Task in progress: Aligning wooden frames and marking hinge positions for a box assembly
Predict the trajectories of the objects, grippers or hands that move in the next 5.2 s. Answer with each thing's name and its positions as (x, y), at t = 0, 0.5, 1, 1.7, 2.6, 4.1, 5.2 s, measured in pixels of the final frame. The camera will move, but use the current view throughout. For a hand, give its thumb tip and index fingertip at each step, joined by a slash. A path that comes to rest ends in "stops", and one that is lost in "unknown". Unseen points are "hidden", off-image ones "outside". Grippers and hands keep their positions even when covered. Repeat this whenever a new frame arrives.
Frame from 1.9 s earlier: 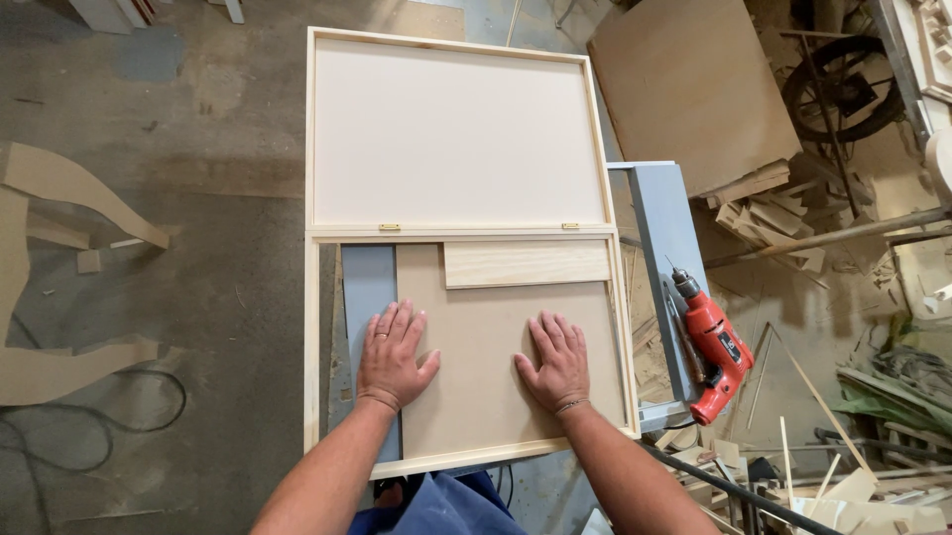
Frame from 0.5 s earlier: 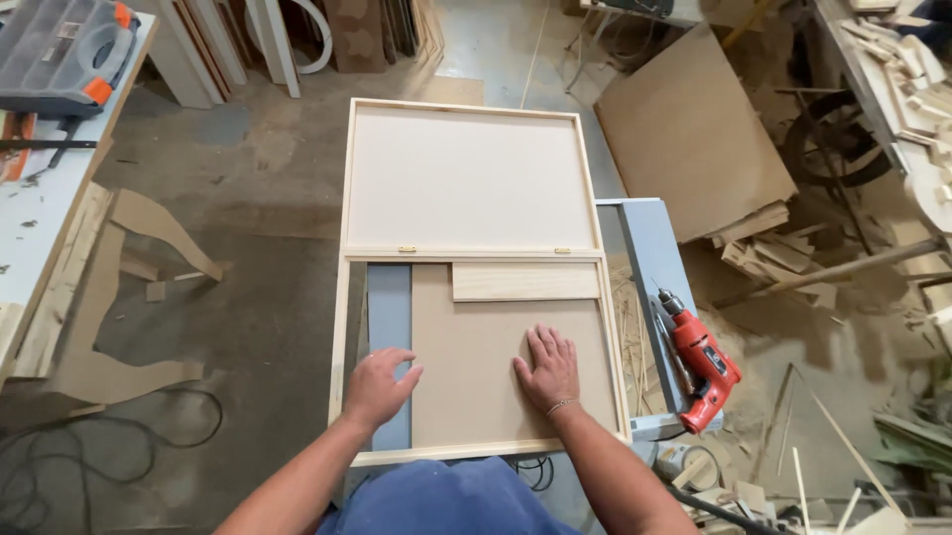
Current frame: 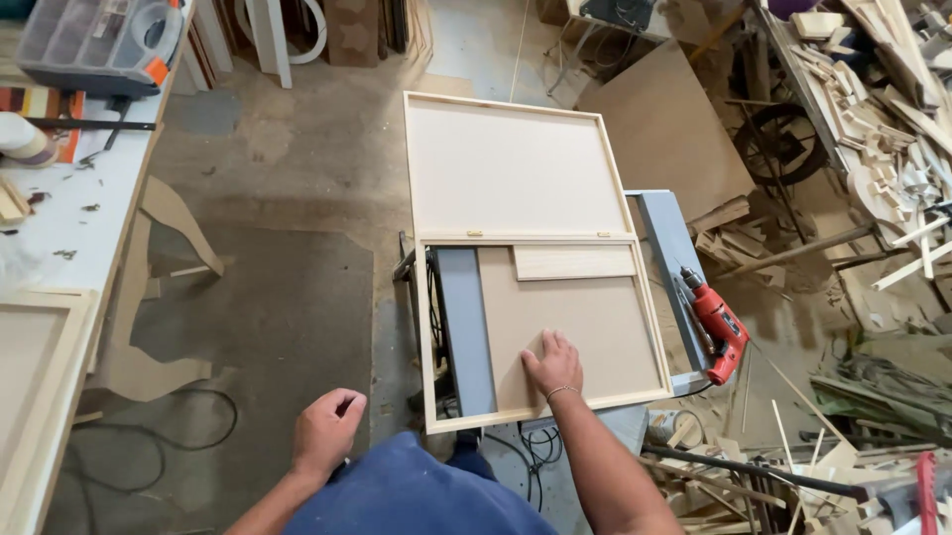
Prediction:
left hand: (360, 400)/(364, 409) (405, 323)/(403, 327) (464, 251)/(462, 233) (471, 266)/(460, 263) (455, 284)/(470, 254) (160, 404)/(147, 413) outside
right hand: (525, 352)/(546, 332) (501, 369)/(520, 342) (498, 366)/(522, 340) (487, 355)/(521, 336) (487, 359)/(521, 338) (493, 360)/(529, 334) (479, 324)/(494, 322)

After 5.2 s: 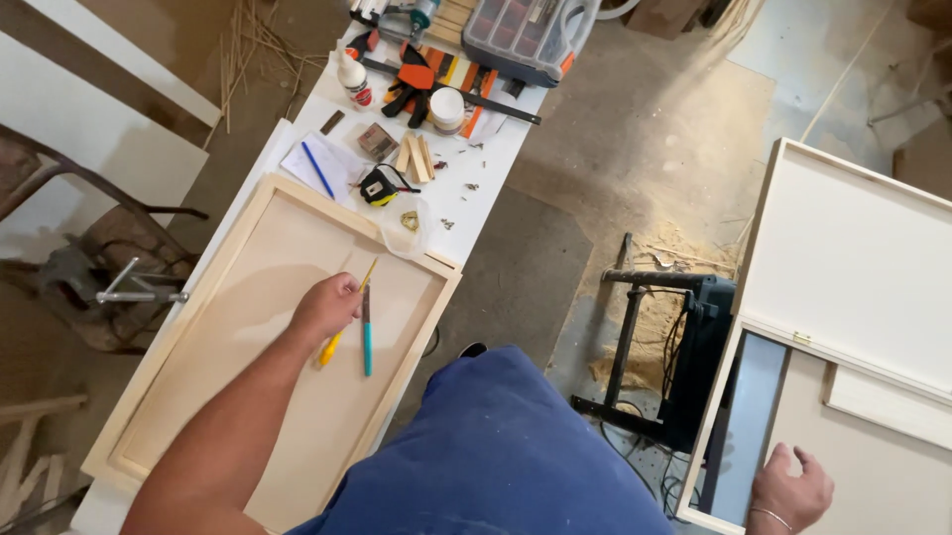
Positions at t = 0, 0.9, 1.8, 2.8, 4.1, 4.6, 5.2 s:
wooden box tray with white panel and hinges: (870, 260) (870, 260) (870, 260) (870, 260) (870, 260) (870, 260) (890, 289)
open rectangular wooden frame: (840, 453) (840, 453) (848, 464) (710, 300) (437, 269) (591, 259) (591, 259)
short light wooden plank: (892, 409) (892, 409) (892, 409) (892, 409) (892, 409) (875, 388) outside
yellow screwdriver: (345, 318) (727, 482) outside hidden (859, 400) outside outside
left hand: (354, 301)/(358, 305) (709, 415)/(703, 416) (715, 410)/(692, 395) (524, 355)/(538, 363) (448, 324)/(446, 319) (660, 357)/(655, 344) (831, 363)/(835, 359)
right hand: (785, 447)/(798, 449) (682, 470)/(685, 459) outside outside (839, 408)/(831, 405) outside outside

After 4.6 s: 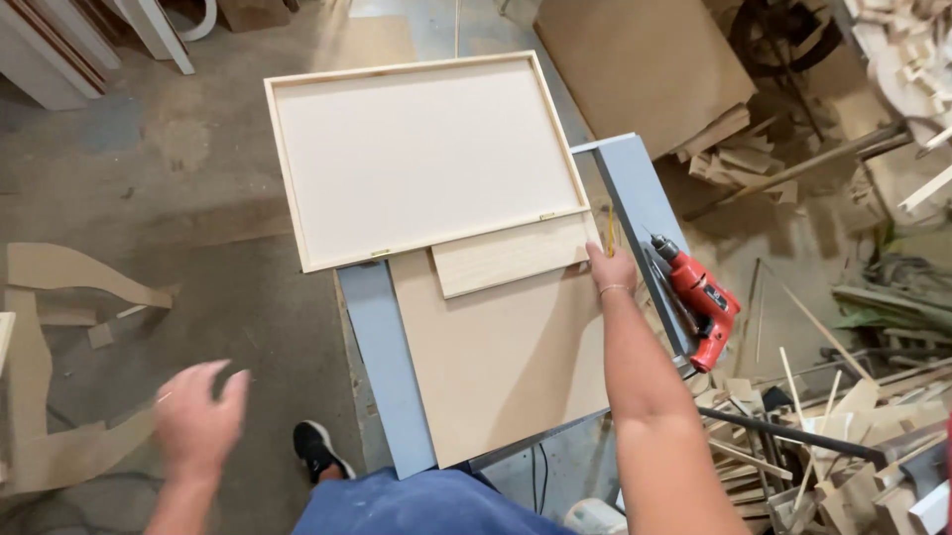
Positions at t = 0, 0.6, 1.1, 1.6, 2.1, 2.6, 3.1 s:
wooden box tray with white panel and hinges: (425, 158) (433, 168) (437, 211) (433, 213) (476, 288) (499, 275) (499, 275)
short light wooden plank: (515, 254) (551, 313) (593, 252) (575, 215) (568, 201) (555, 207) (549, 202)
yellow screwdriver: (611, 238) (660, 333) (686, 330) (653, 294) (652, 263) (635, 268) (498, 327)
left hand: (237, 378)/(223, 368) (442, 263)/(447, 255) (439, 312)/(451, 302) (327, 284)/(317, 298) (374, 370)/(369, 395) (440, 367)/(427, 372) outside
right hand: (583, 245)/(606, 247) (636, 333)/(635, 329) (664, 322)/(674, 325) (634, 285)/(645, 290) (632, 256)/(644, 263) (615, 265)/(622, 261) (518, 339)/(513, 328)

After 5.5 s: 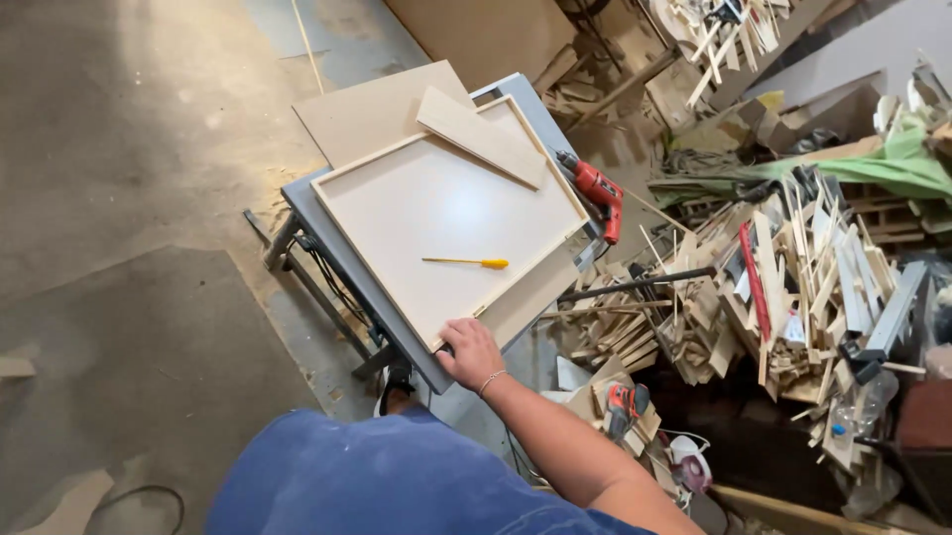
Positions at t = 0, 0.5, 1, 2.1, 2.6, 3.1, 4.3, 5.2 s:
brown-handled screwdriver: hidden hidden hidden (591, 206) (637, 244) (541, 297) (524, 290) (524, 281)
right hand: (439, 355)/(441, 338) (534, 295)/(541, 283) (591, 222)/(594, 209) (604, 217)/(607, 219) (641, 250)/(646, 243) (558, 300)/(555, 291) (539, 295)/(539, 286) (529, 286)/(535, 273)

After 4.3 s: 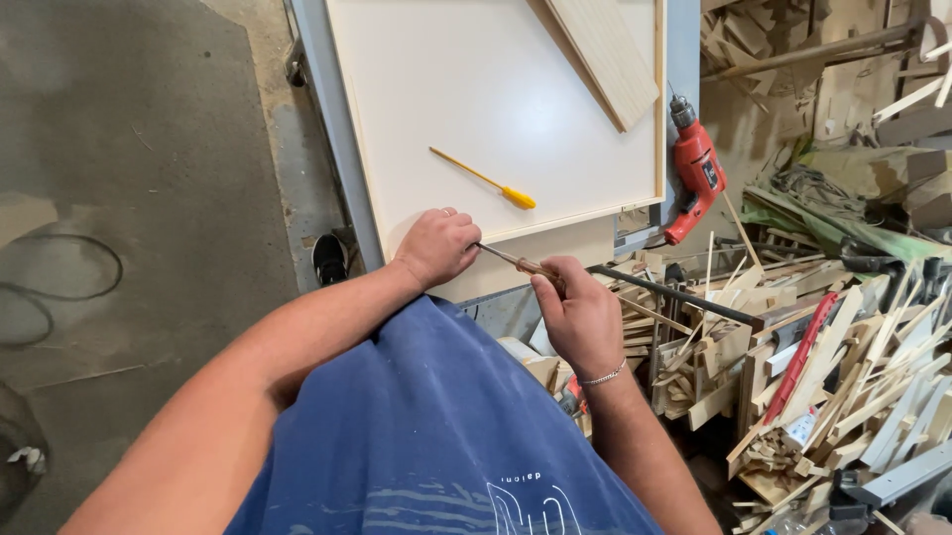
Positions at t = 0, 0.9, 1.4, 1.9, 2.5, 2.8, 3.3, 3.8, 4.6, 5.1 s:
brown-handled screwdriver: (521, 263) (525, 253) (521, 253) (517, 256) hidden hidden hidden (531, 258) (532, 261) (539, 270)
left hand: (476, 247)/(469, 244) (528, 266)/(523, 254) (529, 258)/(521, 259) (534, 272)/(528, 253) (512, 255)/(508, 244) (514, 259)/(513, 248) (522, 261)/(523, 242) (469, 241)/(470, 237) stops
right hand: (535, 279)/(542, 267) (528, 262)/(546, 250) (533, 255)/(549, 255) (531, 251)/(535, 244) (525, 245)/(543, 253) (523, 251)/(535, 246) (534, 247)/(548, 250) (529, 266)/(545, 239) (537, 267)/(540, 255) (547, 272)/(558, 266)

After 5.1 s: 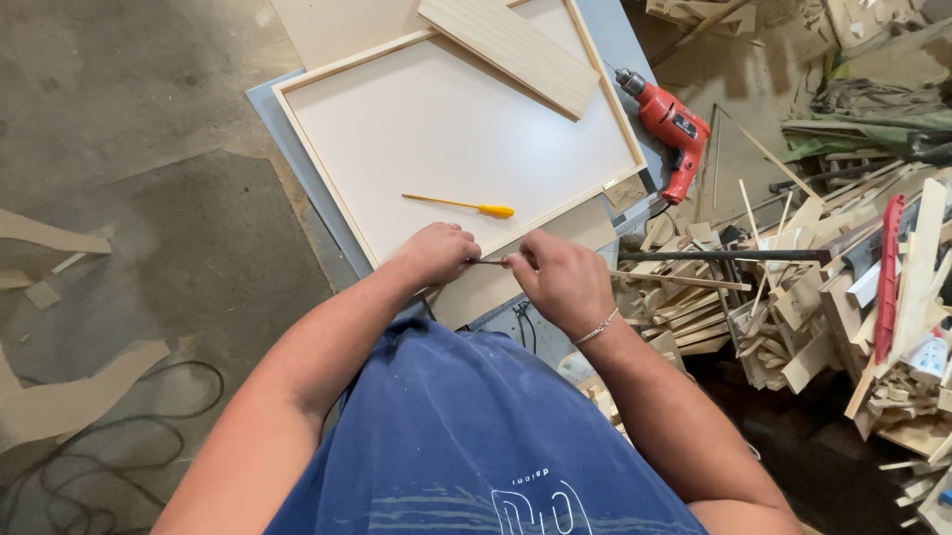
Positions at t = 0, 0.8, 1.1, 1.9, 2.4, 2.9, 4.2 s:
brown-handled screwdriver: (509, 263) (507, 281) (505, 275) (489, 266) (481, 268) (470, 271) (478, 264)
right hand: (514, 262)/(527, 255) (514, 273)/(528, 273) (510, 269)/(522, 268) (498, 259)/(506, 259) (487, 267)/(504, 260) (486, 282)/(486, 284) (488, 262)/(501, 257)

